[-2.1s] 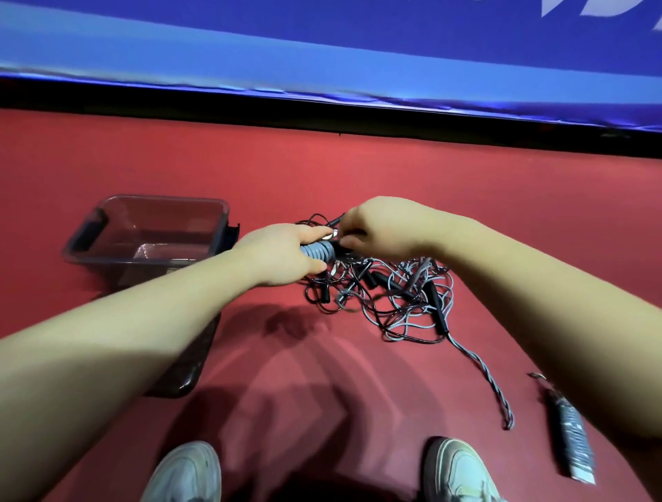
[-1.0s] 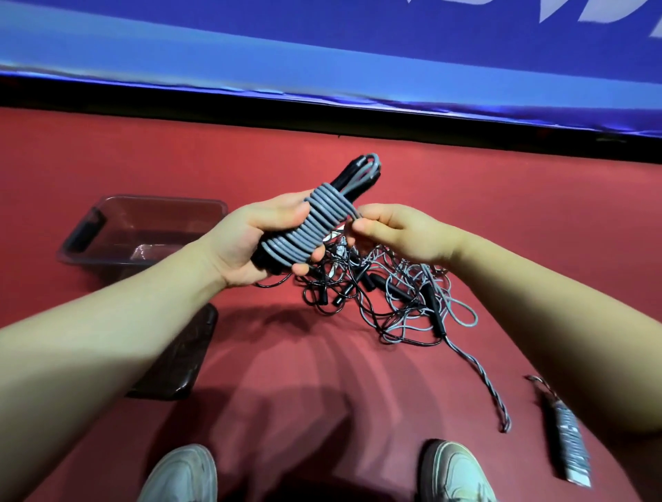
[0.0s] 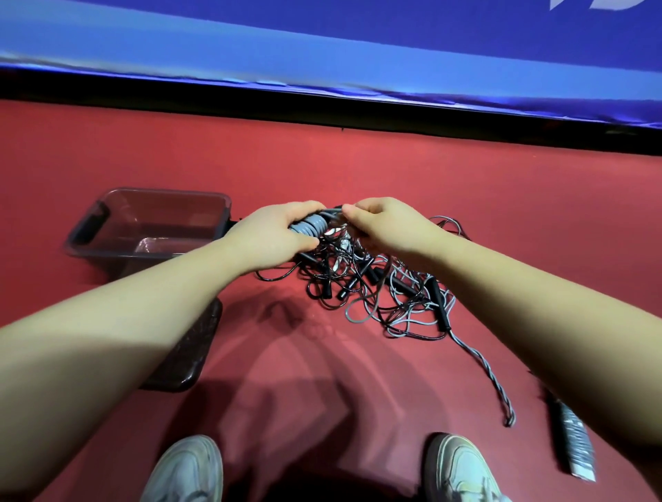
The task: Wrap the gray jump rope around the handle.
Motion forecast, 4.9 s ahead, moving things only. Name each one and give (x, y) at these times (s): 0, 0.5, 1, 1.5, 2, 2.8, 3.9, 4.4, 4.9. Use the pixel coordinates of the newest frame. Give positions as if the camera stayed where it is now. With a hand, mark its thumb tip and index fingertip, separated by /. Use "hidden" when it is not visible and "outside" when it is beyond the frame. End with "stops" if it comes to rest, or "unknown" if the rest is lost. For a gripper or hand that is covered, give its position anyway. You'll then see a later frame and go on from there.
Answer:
coiled gray jump rope with black handles: (308, 227) (319, 216) (322, 243) (333, 262) (307, 217) (347, 282) (294, 192) (297, 205) (298, 197)
left hand: (316, 240)/(329, 204) (326, 224)/(335, 181) (333, 267)/(363, 225) (351, 278)/(344, 263) (318, 222)/(320, 186) (355, 307)/(356, 273) (317, 203)/(300, 158) (322, 206)/(303, 170) (319, 222)/(327, 207)
right hand: (339, 205)/(349, 232) (345, 222)/(336, 235) (364, 242)/(356, 251) (347, 236)/(360, 242) (335, 228)/(326, 230) (353, 256)/(359, 241) (359, 162)/(358, 163) (324, 157)/(320, 144) (292, 205)/(285, 168)

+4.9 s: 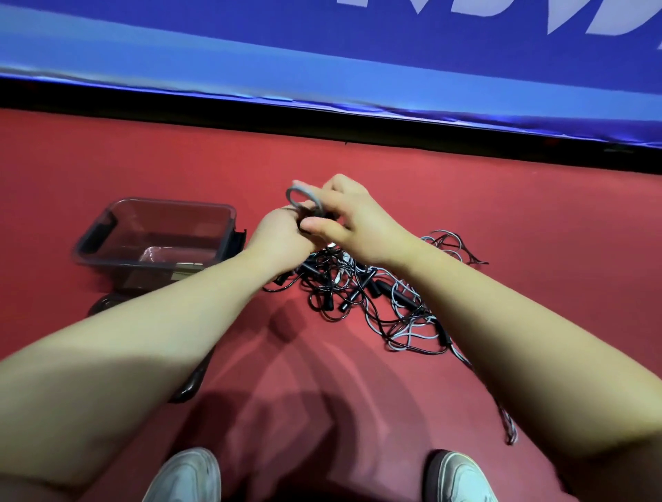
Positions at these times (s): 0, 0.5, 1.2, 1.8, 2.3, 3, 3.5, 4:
coiled gray jump rope with black handles: (304, 212) (329, 249) (309, 221) (314, 222) (303, 237) (310, 237) (311, 239) (311, 229)
left hand: (324, 236)/(332, 221) (343, 266)/(338, 257) (339, 230)/(314, 177) (332, 248)/(331, 181) (327, 262)/(333, 202) (332, 263)/(328, 211) (334, 250)/(322, 216) (321, 208)/(326, 176)
right hand: (299, 220)/(293, 183) (310, 228)/(300, 222) (337, 198)/(316, 194) (345, 200)/(335, 190) (339, 217)/(328, 205) (350, 208)/(356, 209) (346, 203)/(343, 206) (352, 218)/(355, 210)

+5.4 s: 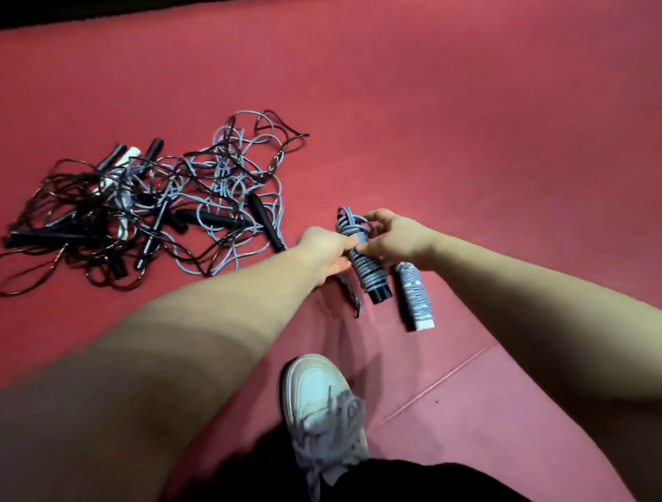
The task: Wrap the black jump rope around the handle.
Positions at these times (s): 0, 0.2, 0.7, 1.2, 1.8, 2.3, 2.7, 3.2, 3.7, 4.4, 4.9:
coiled gray jump rope with black handles: (364, 259) (385, 287) (383, 325) (378, 310) stops
loose gray jump rope with black handles: (246, 207) (246, 207) (256, 218) (248, 191) (98, 38) outside outside (18, 59) outside (39, 30) outside
left hand: (358, 244)/(354, 240) (369, 281)/(375, 274) (307, 257)/(306, 264) (251, 224)/(232, 165) outside unknown
right hand: (356, 251)/(357, 225) (376, 277)/(381, 251) (340, 264)/(340, 253) (262, 175)/(256, 182) outside outside unknown

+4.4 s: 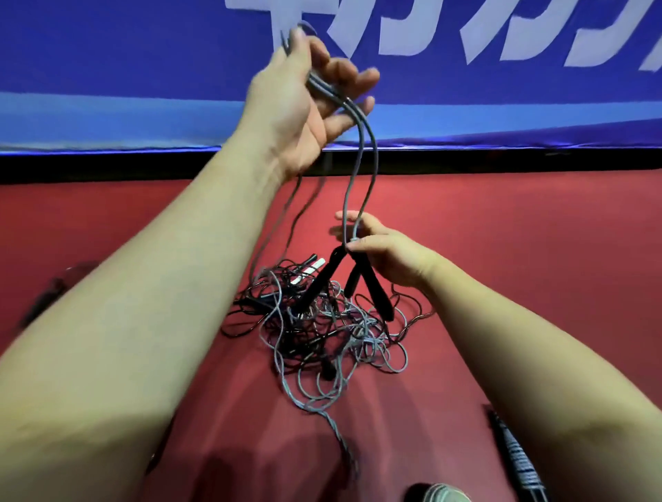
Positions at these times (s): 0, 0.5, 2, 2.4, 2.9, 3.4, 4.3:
loose gray jump rope with black handles: (357, 212) (312, 228) (306, 220) (301, 241) (302, 267) (308, 271) (296, 279)
left hand: (297, 37)/(323, 59) (250, 72)/(268, 93) (241, 145)/(253, 155) (254, 158)/(258, 164) (248, 201)/(255, 208) (267, 196)/(270, 196) (272, 184)/(277, 193)
right hand: (348, 251)/(334, 225) (321, 224)/(311, 240) (348, 170)/(344, 184) (335, 214)/(336, 233) (351, 239)/(360, 230) (343, 258)/(345, 265) (297, 270)/(294, 281)

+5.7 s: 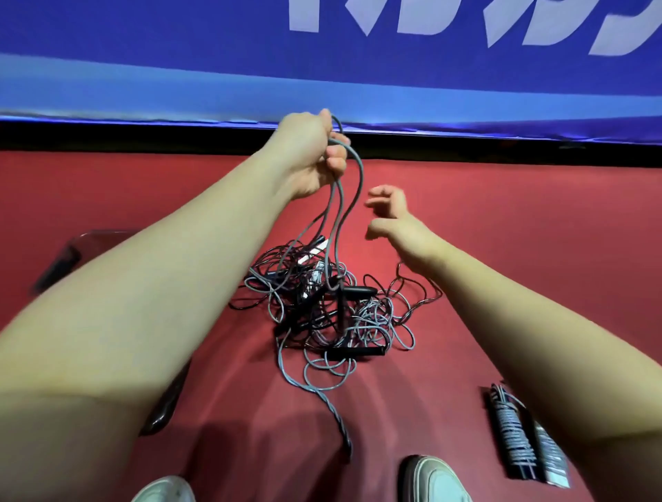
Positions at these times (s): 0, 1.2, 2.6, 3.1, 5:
loose gray jump rope with black handles: (333, 243) (315, 238) (290, 245) (304, 240) (300, 249)
left hand: (325, 118)/(329, 125) (326, 264)/(326, 243) (306, 240)/(295, 241) (327, 247)/(299, 230) unknown
right hand: (362, 235)/(365, 198) (343, 168)/(331, 175) (369, 188)/(367, 193) (331, 222)/(327, 213) (322, 191)/(340, 208)

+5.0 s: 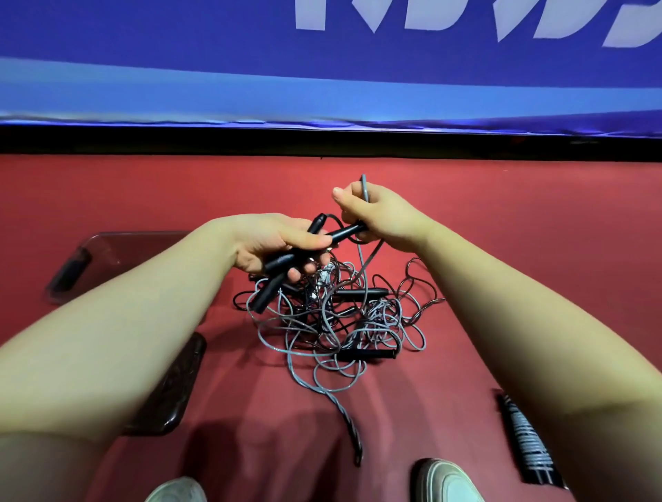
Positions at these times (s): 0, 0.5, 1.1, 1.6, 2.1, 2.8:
loose gray jump rope with black handles: (310, 250) (306, 239) (292, 221) (292, 207) (284, 223) (312, 189)
right hand: (332, 191)/(351, 209) (351, 159)/(343, 174) (388, 192)/(394, 214) (320, 194)/(299, 221) (316, 185)/(301, 189) (323, 177)/(319, 195)

